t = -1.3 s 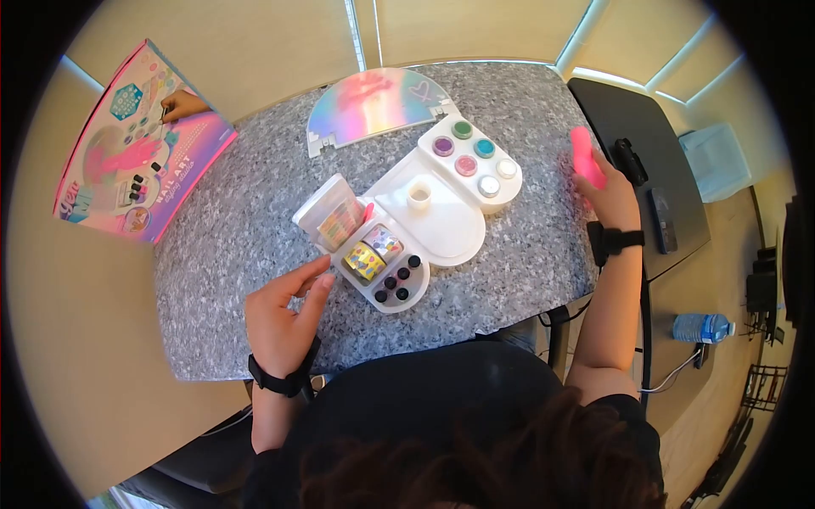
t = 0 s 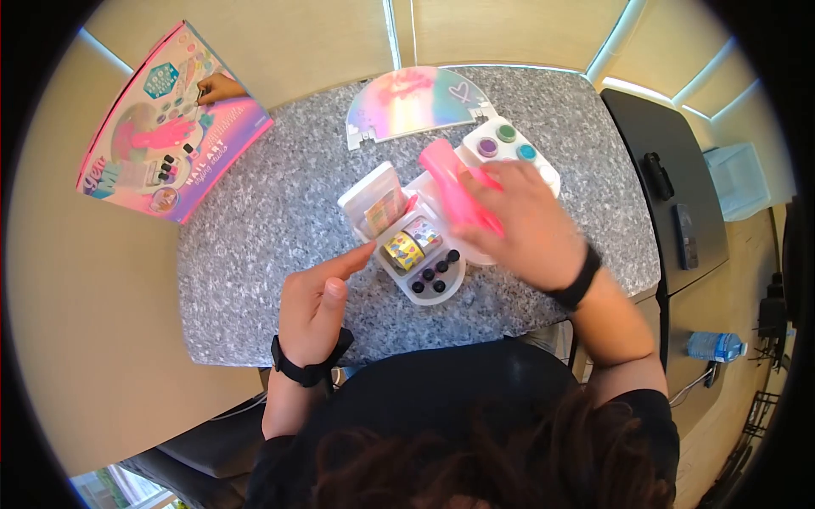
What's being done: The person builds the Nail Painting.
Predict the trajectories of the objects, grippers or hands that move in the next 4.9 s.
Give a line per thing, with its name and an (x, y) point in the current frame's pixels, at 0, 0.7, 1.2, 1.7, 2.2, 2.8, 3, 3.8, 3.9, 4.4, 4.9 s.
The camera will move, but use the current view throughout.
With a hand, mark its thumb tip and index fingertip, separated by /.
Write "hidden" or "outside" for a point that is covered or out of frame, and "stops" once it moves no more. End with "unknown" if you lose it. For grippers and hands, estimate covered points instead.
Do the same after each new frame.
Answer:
pink practice hand: (460, 191) (478, 199) (478, 199) (478, 199) (478, 199) (478, 199) (463, 170) (433, 124) stops
holographic semicircular backdrop: (415, 102) (415, 102) (420, 95) (431, 120) (435, 129) (440, 128) (440, 101) (426, 64) stops
white nail station tray with supplies: (446, 229) (446, 229) (446, 229) (446, 229) (446, 229) (464, 207) (457, 183) (434, 143) stops
left hand: (333, 275)/(367, 247) (323, 119)/(342, 124) (354, 158)/(360, 154) (354, 197)/(364, 184) (352, 201)/(365, 182) (333, 264)/(357, 239) (325, 217)/(345, 199) unknown
right hand: (470, 219)/(469, 167) (500, 76)/(497, 90) (488, 108)/(478, 101) (495, 115)/(482, 110) (496, 120)/(484, 118) (575, 162)/(548, 153) (568, 152)/(542, 141) (527, 122)/(513, 108) (527, 123)/(513, 110) (562, 135)/(555, 121) (567, 144)/(555, 138)

